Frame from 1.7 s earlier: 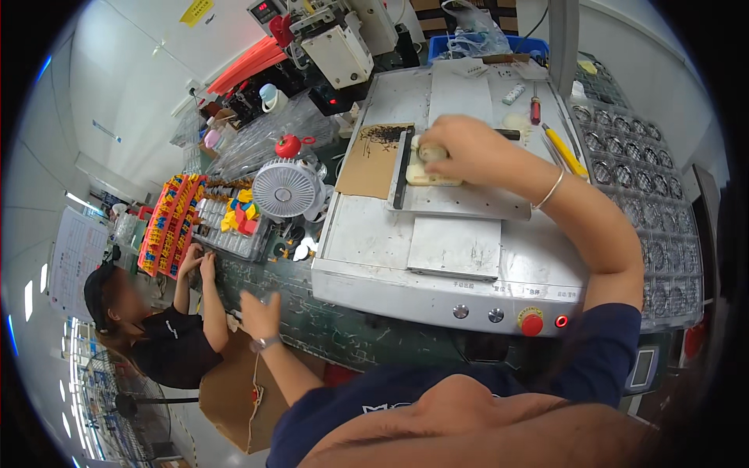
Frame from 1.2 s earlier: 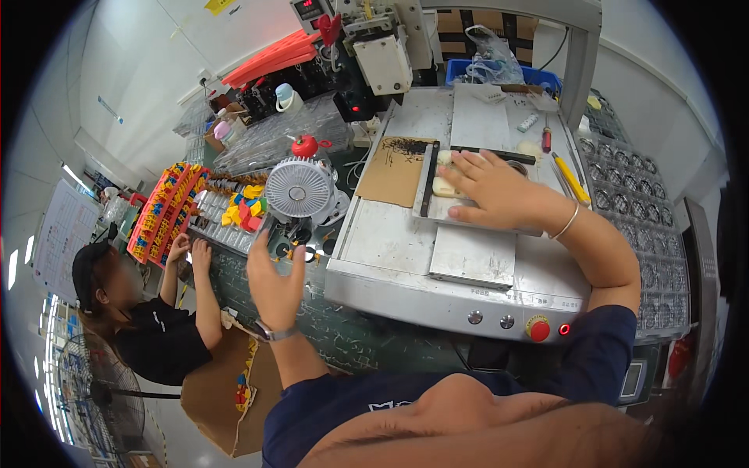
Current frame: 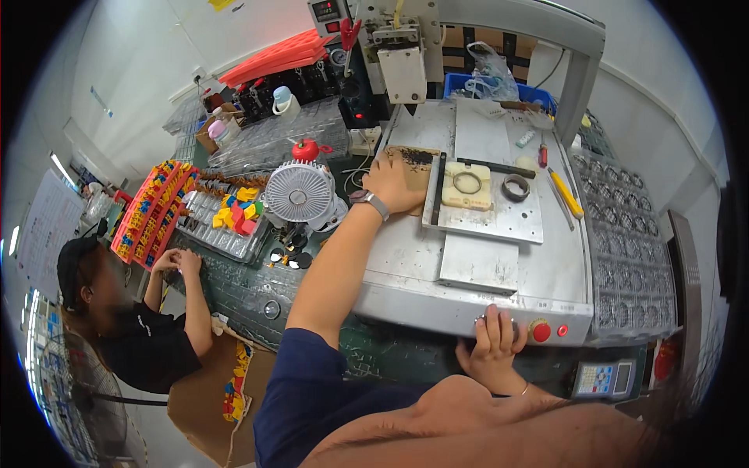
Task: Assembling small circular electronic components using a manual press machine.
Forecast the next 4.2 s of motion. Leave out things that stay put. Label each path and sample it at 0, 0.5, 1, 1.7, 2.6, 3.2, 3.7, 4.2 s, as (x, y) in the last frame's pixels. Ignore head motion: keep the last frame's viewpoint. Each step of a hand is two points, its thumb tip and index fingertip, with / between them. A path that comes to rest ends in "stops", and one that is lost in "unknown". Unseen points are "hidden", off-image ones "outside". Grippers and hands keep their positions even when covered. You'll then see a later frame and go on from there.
stained brown cardboard sheet: (413, 175) (403, 165) (409, 146) (410, 145) (409, 132) (406, 152) (410, 169) (396, 181)
left hand: (424, 192)/(391, 151) (418, 179)/(380, 143) (422, 156)/(390, 146) (421, 157)/(390, 146) (411, 137)/(400, 143) (420, 167)/(378, 143) (419, 179)/(412, 156) (452, 185)/(445, 157)
right hand: (466, 340)/(478, 323) (472, 342)/(481, 322) (473, 345)/(479, 326) (470, 343)/(480, 321) (471, 345)/(483, 324) (478, 348)/(491, 327) (556, 359)/(573, 329) (553, 282)/(556, 275)

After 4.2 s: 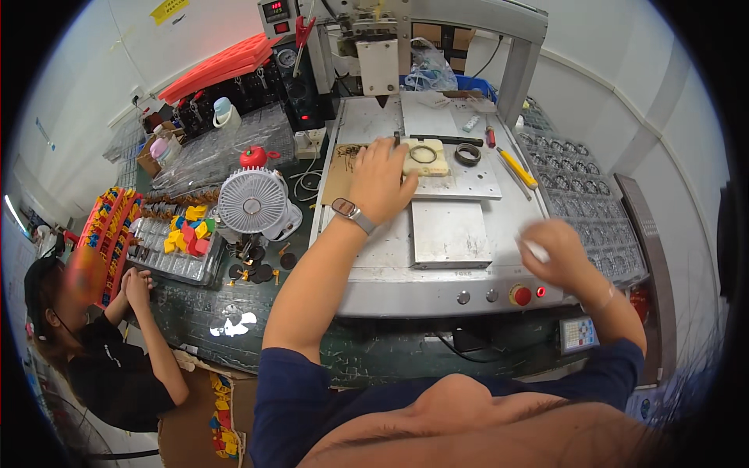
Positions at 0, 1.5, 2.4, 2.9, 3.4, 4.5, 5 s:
stack of black rings: (467, 154) (462, 144) (462, 146) (460, 141) (459, 136) (459, 144) (461, 145)
right hand: (523, 251)/(525, 244) (454, 153)/(460, 132) (455, 154)/(461, 134) (455, 150)/(459, 130) (454, 142)/(460, 123) (457, 151)/(464, 124) (458, 149)/(466, 122)

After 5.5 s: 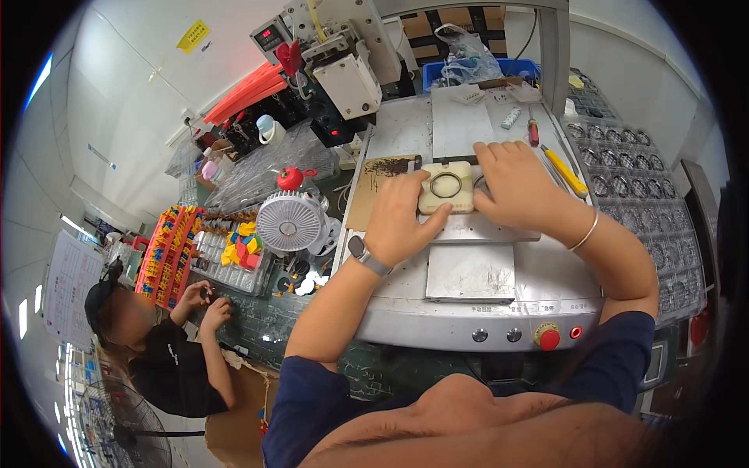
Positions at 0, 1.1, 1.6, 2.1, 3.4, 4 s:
thin black ring: hidden (441, 185) hidden hidden (422, 157) (422, 157)
stack of black rings: (485, 187) (509, 183) (509, 183) (509, 183) (502, 149) (513, 137)
left hand: (446, 209)/(427, 175) (296, 319)/(269, 315) (360, 244)/(319, 210) (475, 230)/(468, 176) (498, 306)/(518, 247) (502, 305)/(522, 250)
right hand: (485, 192)/(481, 155) (447, 212)/(439, 184) (433, 231)/(438, 182) (539, 327)/(541, 313) (506, 169)/(509, 133) (522, 146)/(514, 121)

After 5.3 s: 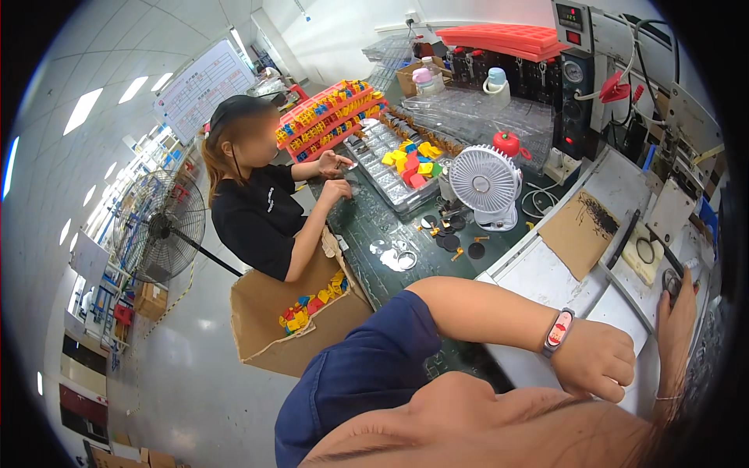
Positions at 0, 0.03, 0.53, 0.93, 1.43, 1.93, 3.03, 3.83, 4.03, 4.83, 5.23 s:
thin black ring: (645, 250) (645, 250) (645, 250) (645, 250) (645, 250) (645, 250) (645, 250) (645, 250) (645, 250) (645, 250) (634, 279)
thin black ring: hidden hidden hidden hidden hidden hidden (685, 276) (642, 348) (642, 344) (662, 289) (666, 269)
stack of black rings: (672, 283) (673, 283) (672, 280) (675, 278) (675, 272) (675, 276) (657, 314) stops
left hand: (579, 414)/(606, 391) (579, 417)/(605, 393) (570, 406)/(595, 379) (573, 398)/(597, 379) unknown
right hand: (672, 297)/(686, 268) (672, 297)/(686, 269) (671, 290)/(685, 267) (676, 285)/(688, 266) (678, 281)/(688, 264) (677, 286)/(689, 264) (681, 288)/(696, 264) (627, 374)/(657, 349) (616, 381)/(652, 352) (660, 315)/(683, 285) (656, 281)/(672, 265)

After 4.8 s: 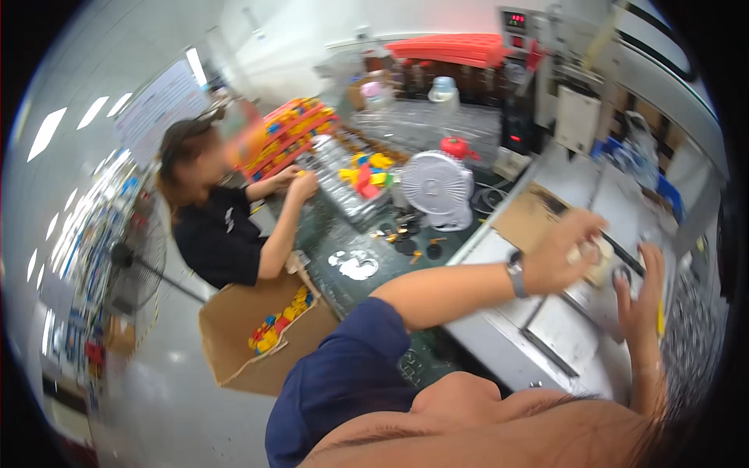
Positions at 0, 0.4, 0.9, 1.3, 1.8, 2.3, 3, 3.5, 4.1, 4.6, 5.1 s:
thin black ring: (590, 253) (589, 251) (495, 213) (431, 255) (387, 282) (383, 273) (386, 266) (386, 266) (388, 264) (380, 267) (371, 271)
thin black ring: (619, 254) (621, 236) (588, 248) stops
left hand: (591, 253)/(601, 226) (597, 265)/(582, 229) (496, 263)/(482, 197) (368, 299)/(346, 274) (391, 291)/(380, 272) (388, 283)/(374, 264) (384, 280)/(368, 259) (388, 277)/(368, 254) (394, 271)/(378, 247) (383, 271)/(369, 252) (498, 313)/(514, 286)
right hand: (623, 278)/(641, 246) (613, 249)/(626, 233) (587, 262)/(601, 239) (580, 276)/(581, 246) (584, 280)/(586, 247) (586, 278)/(588, 255) unknown

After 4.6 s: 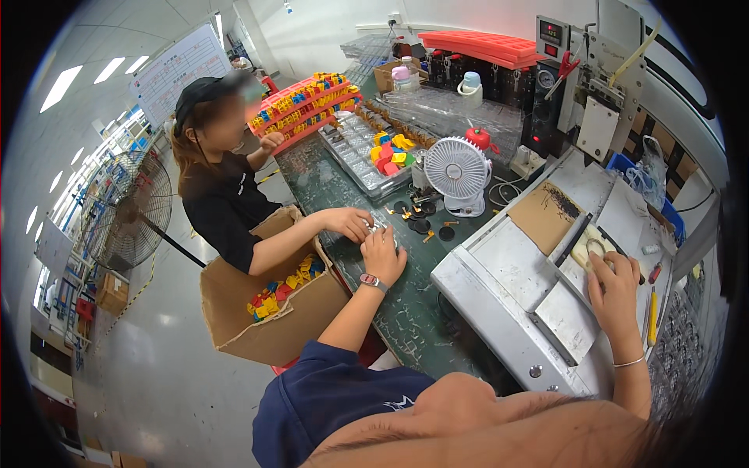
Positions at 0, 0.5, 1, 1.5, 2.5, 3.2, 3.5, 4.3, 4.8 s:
stained brown cardboard sheet: (545, 216) (545, 216) (545, 216) (545, 216) (555, 211) (568, 203) (569, 200) (574, 195) (578, 194)
left hand: (399, 247)/(387, 226) (512, 294)/(530, 269) (596, 298)/(612, 264) (591, 290)/(603, 257) (555, 235)/(551, 186) (569, 228)/(556, 174) (568, 227)/(553, 174) (567, 226)/(562, 167) (567, 225)/(567, 166)
right hand: (594, 279)/(596, 258) (560, 313)/(591, 260) (535, 376)/(539, 313) stops

